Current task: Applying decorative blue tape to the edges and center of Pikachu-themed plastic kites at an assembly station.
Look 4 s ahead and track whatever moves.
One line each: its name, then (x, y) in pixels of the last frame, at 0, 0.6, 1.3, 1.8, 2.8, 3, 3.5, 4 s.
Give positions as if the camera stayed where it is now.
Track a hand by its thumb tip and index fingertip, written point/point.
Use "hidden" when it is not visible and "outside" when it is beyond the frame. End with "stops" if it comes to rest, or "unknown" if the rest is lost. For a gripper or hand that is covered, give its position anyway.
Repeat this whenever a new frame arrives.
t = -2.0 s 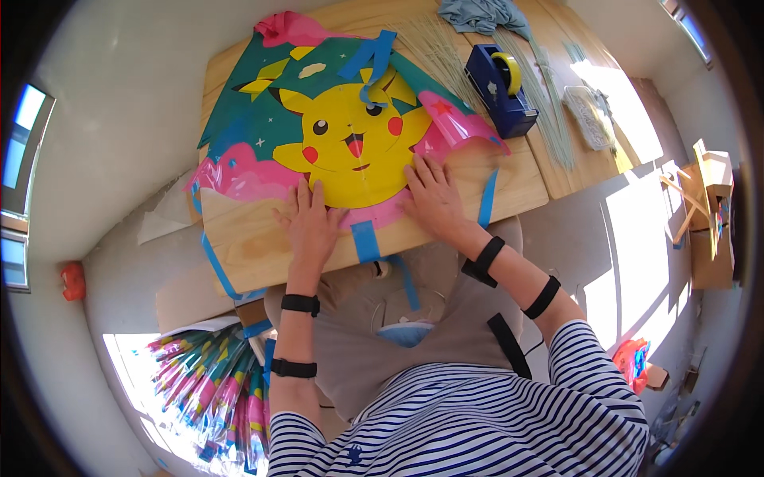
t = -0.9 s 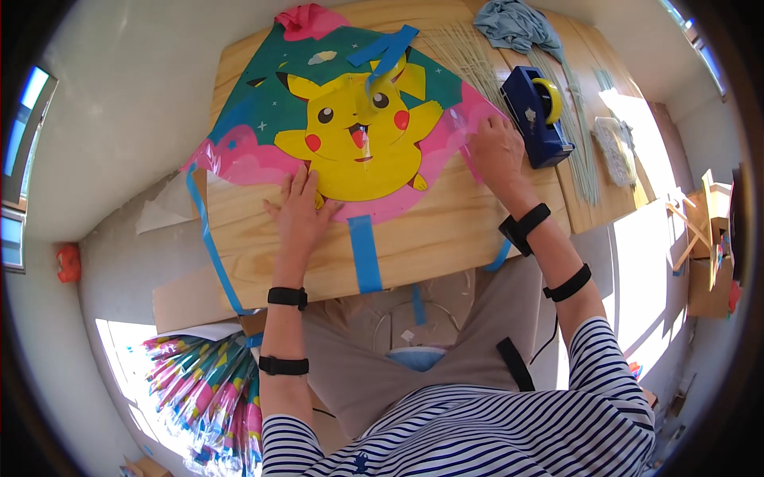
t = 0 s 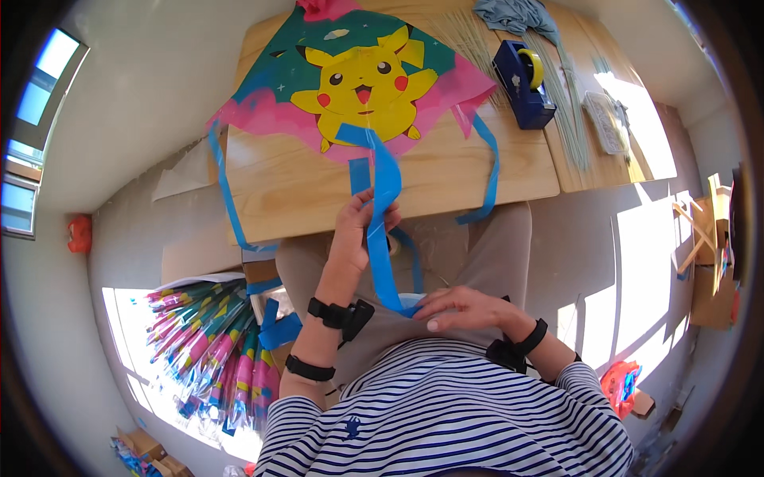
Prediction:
blue ribbon strip: (381, 227) (416, 270) (393, 237) (402, 260) (409, 274) (413, 267) (407, 261) (410, 270)
left hand: (381, 200)/(389, 196) (401, 267)/(412, 253) (410, 255)/(398, 239) (381, 241)/(380, 222) (394, 253)/(395, 239) (395, 257)/(398, 237) (398, 255)/(392, 240) (394, 249)/(393, 237)
right hand: (430, 319)/(416, 306) (418, 261)/(413, 268) (409, 250)/(412, 248) (416, 263)/(425, 259) (410, 266)/(417, 264) (415, 256)/(417, 258) stops

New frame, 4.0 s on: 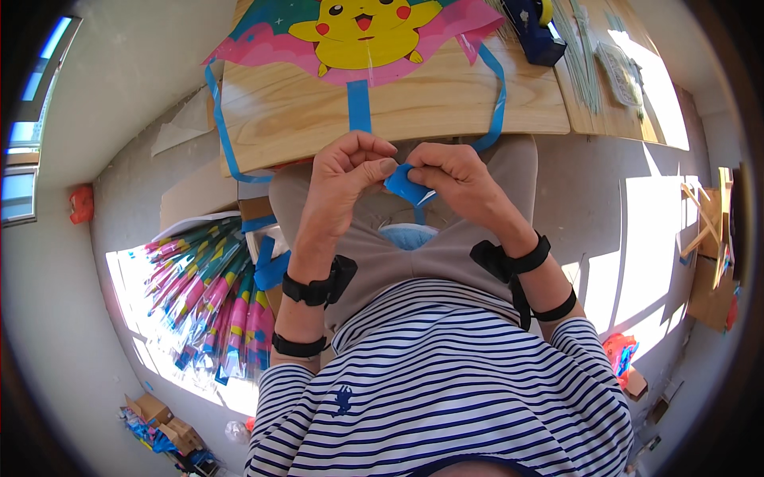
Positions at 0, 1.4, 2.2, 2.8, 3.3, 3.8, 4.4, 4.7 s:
blue ribbon strip: (407, 186) (433, 139) (408, 134) (405, 134) (405, 136) (407, 128) (410, 131) (412, 137)
left hand: (389, 159)/(388, 148) (428, 142)/(425, 130) (405, 120)/(399, 96) (402, 120)/(394, 95) (402, 123)/(395, 95) (409, 154)/(406, 123) (406, 152)/(409, 127) (402, 151)/(409, 126)
right hand: (414, 175)/(413, 174) (444, 123)/(443, 121) (400, 149)/(397, 151) (398, 147)/(398, 155) (400, 81)/(391, 59) (414, 105)/(402, 83) (427, 163)/(428, 146) (409, 153)/(407, 144)

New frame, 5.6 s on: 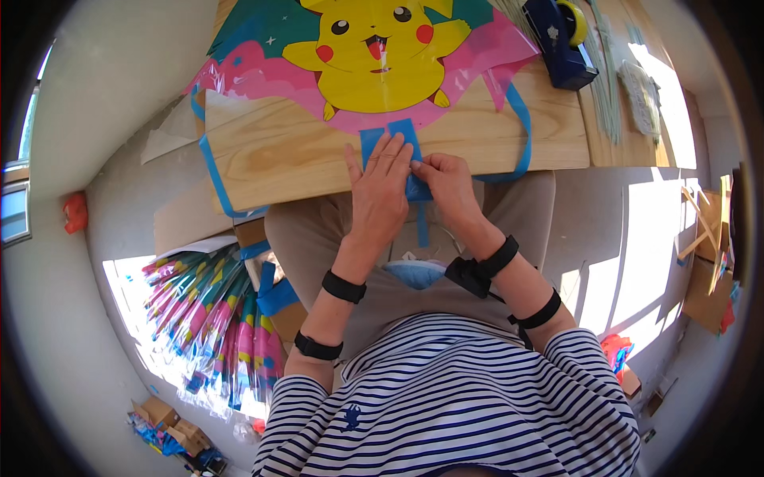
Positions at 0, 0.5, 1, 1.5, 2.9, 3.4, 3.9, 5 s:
blue ribbon strip: (417, 181) (418, 185) (419, 186) (418, 186) (420, 183) (415, 170) (409, 165) hidden
piece of clear tape: hidden hidden hidden hidden hidden hidden (577, 57) (575, 81)
right hand: (414, 163)/(412, 172) (415, 172)/(412, 178) (417, 173)/(414, 179) (416, 173)/(415, 183) (427, 149)/(416, 128) (464, 119)/(464, 102) (580, 51)/(579, 61) (591, 82)/(577, 85)

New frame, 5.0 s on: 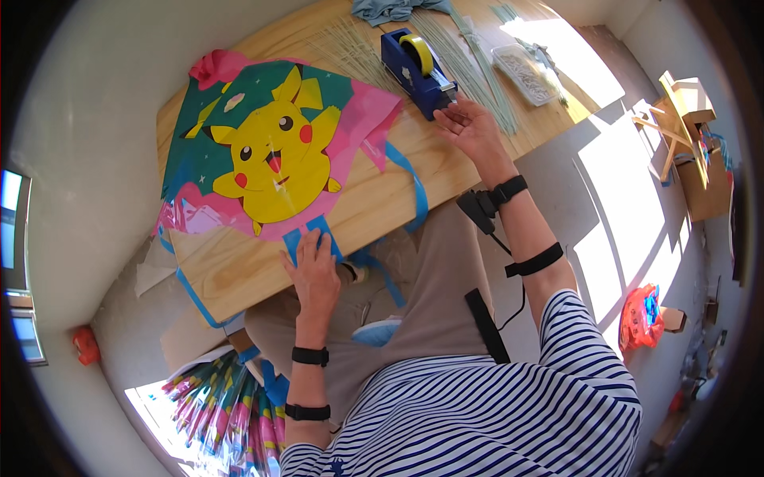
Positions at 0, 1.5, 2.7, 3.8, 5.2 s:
blue ribbon strip: hidden (340, 247) (330, 231) stops
piece of clear tape: (448, 103) (309, 193) (299, 207) (305, 209) (313, 217)
right hand: (460, 94)/(452, 105) (324, 196)/(322, 192) (313, 207)/(313, 209) (309, 197)/(309, 191) (316, 205)/(316, 202)

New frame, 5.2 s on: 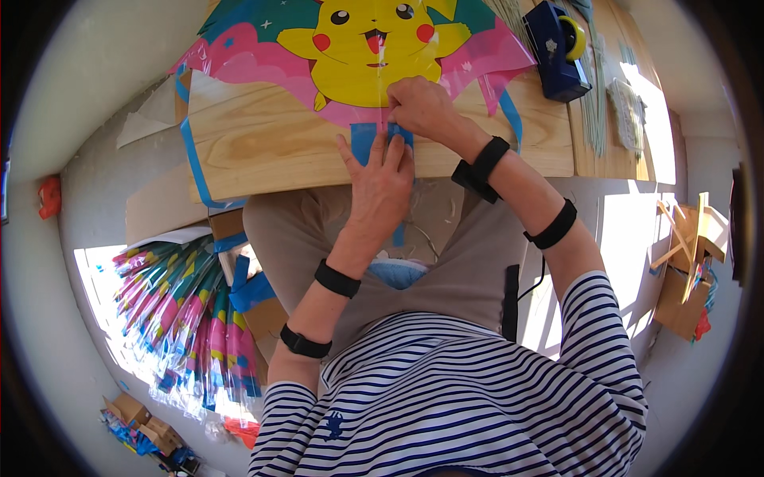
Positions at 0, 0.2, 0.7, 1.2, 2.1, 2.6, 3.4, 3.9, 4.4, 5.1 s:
blue ribbon strip: (408, 143) (407, 149) (409, 155) (407, 155) (408, 156) (405, 153) (394, 155) (393, 154) (394, 155) (402, 150)
piece of clear tape: hidden hidden hidden hidden hidden hidden (568, 73) (566, 94) (566, 98) (556, 102)
left hand: (397, 173)/(406, 149) (400, 182)/(403, 160) (409, 167)/(397, 132) (406, 170)/(391, 135) (415, 171)/(401, 135) (405, 181)/(399, 149) (400, 182)/(391, 150) (398, 182)/(389, 149) (397, 184)/(391, 149) (407, 182)/(400, 148)
right hand: (398, 109)/(398, 106) (398, 108)/(399, 107) (394, 112)/(397, 104) (392, 112)/(397, 104) (390, 112)/(397, 104) (445, 69)/(453, 69) (574, 72)/(573, 76) (575, 99)/(568, 99) (575, 100)/(566, 102) (556, 101)/(554, 105)

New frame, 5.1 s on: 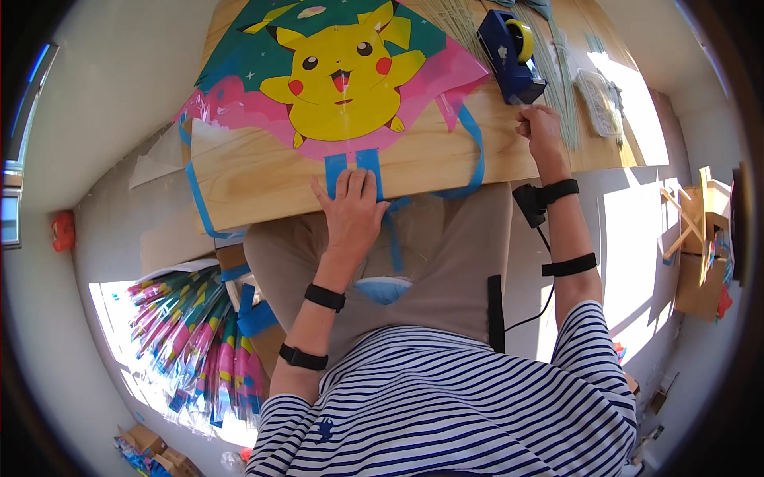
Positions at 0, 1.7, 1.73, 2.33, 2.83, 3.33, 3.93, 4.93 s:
Pikachu plastic kite: (340, 78) (340, 78) (340, 78) (340, 78) (340, 78) (340, 78) (347, 89) (368, 135)
blue ribbon strip: (375, 175) (375, 167) (375, 167) (375, 168) (375, 166) (375, 171) (387, 193) hidden
piece of clear tape: (521, 106) (367, 147) (367, 147) (367, 146) (374, 146) (373, 149) hidden hidden
left hand: (384, 204)/(373, 174) (393, 211)/(381, 180) (393, 212)/(381, 180) (391, 215)/(383, 182) (391, 214)/(382, 180) (391, 217)/(381, 180) (387, 223)/(375, 188) (316, 172)/(311, 145)
right hand: (521, 106)/(519, 109) (377, 139)/(378, 139) (377, 139)/(377, 138) (378, 135)/(378, 128) (376, 142)/(383, 133) (376, 147)/(384, 137) (386, 155)/(393, 150) (377, 136)/(380, 134)

